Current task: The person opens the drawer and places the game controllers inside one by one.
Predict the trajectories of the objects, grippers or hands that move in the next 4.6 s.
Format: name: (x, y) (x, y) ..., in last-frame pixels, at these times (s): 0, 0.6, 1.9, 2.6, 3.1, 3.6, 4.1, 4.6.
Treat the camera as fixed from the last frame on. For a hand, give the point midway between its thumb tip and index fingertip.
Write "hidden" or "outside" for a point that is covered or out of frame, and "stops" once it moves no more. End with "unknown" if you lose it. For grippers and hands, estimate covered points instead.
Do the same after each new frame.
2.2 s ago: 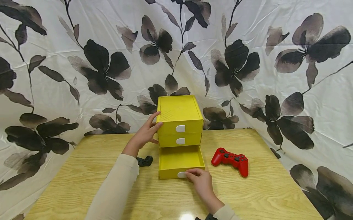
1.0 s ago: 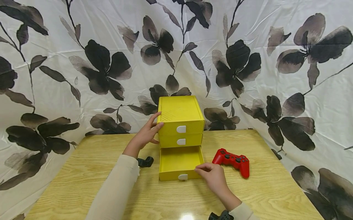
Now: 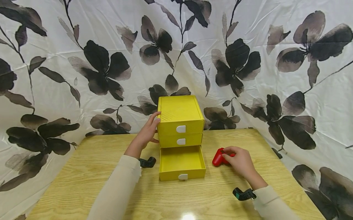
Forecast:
red game controller: (232, 159) (232, 159) (231, 158) (229, 156) (228, 151) (225, 147) (219, 145) (211, 144)
right hand: (215, 152) (218, 153) (217, 156) (216, 152) (215, 148) (212, 145) (205, 143) (197, 142)

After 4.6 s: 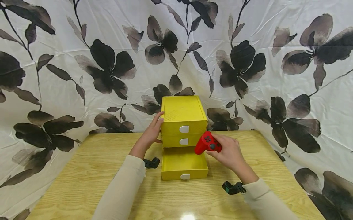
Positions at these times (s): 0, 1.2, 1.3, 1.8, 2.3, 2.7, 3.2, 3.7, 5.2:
red game controller: (215, 144) (193, 147) (191, 148) (187, 150) (184, 154) (184, 158) (184, 159) stops
right hand: (200, 143) (180, 146) (179, 147) (173, 149) (171, 154) (171, 157) (170, 159) (170, 161) (172, 159)

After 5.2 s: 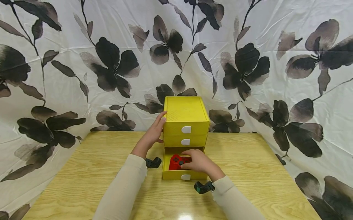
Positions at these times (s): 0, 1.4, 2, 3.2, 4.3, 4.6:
yellow drawer with white tab: (185, 172) (185, 172) (185, 172) (185, 172) (184, 163) (184, 160)
right hand: (174, 159) (184, 169) (183, 174) (181, 173) (180, 163) (180, 159)

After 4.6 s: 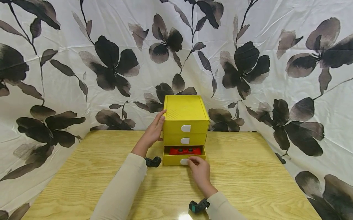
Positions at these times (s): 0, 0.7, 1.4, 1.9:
yellow drawer with white tab: (184, 159) (184, 153) (184, 151) hidden
right hand: (180, 158) (179, 152) (179, 149) unknown

